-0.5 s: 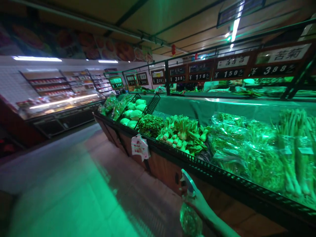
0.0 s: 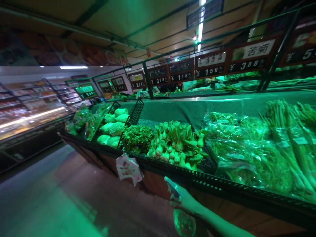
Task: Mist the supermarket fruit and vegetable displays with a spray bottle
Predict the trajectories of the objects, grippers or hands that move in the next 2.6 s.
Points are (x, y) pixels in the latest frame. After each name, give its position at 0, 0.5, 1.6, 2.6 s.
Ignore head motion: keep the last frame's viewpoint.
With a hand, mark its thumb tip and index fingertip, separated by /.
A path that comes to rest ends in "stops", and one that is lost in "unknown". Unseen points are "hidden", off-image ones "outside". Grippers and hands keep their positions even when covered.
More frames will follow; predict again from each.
clear plastic spray bottle: (182, 215) (184, 187) hidden (162, 171)
right hand: (170, 206)/(164, 182) (175, 184)/(172, 179) unknown

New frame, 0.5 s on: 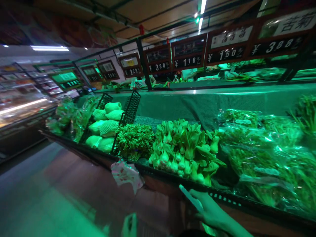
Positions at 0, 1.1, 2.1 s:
clear plastic spray bottle: (206, 221) hidden (172, 192)

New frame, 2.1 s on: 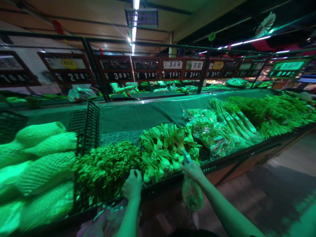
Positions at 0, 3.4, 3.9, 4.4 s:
clear plastic spray bottle: (191, 186) (132, 206) (157, 182) (155, 219)
right hand: (180, 165)/(181, 166) (96, 214)/(105, 200) (134, 173)/(134, 168) (133, 217)/(132, 208)

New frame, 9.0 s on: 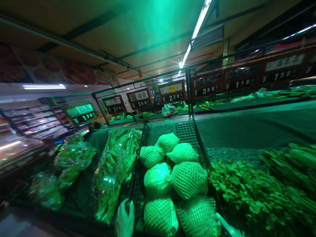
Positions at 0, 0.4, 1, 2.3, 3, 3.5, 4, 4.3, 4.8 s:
clear plastic spray bottle: hidden hidden outside (172, 233) (153, 206) (157, 196) (152, 177) (176, 174) outside
left hand: (131, 203)/(129, 201) (132, 200)/(135, 199) stops

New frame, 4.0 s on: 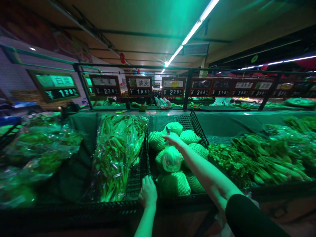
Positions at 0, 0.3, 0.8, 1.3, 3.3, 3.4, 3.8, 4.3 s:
clear plastic spray bottle: (171, 154) (192, 149) (176, 200) (216, 221) hidden (199, 215) outside (99, 235)
left hand: (149, 178)/(148, 177) (149, 178)/(149, 177) (150, 177)/(149, 178) (150, 177)/(149, 179) (150, 181)/(147, 177) (145, 183)/(142, 177) (70, 184)/(74, 188) (71, 186)/(74, 191)
right hand: (161, 134)/(163, 138) (187, 128)/(187, 132) (160, 175)/(164, 173) (207, 184)/(207, 177) unknown

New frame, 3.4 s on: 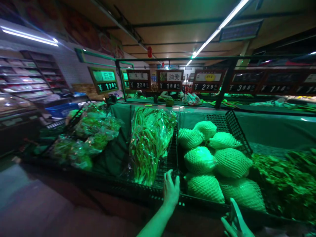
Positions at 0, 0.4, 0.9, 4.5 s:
clear plastic spray bottle: (237, 227) (162, 222) (137, 208) (139, 135)
left hand: (174, 176)/(171, 170) (114, 161)/(116, 164) stops
right hand: (224, 215)/(232, 197) (156, 193)/(163, 177) (135, 184)/(147, 168) (137, 116)/(140, 121)

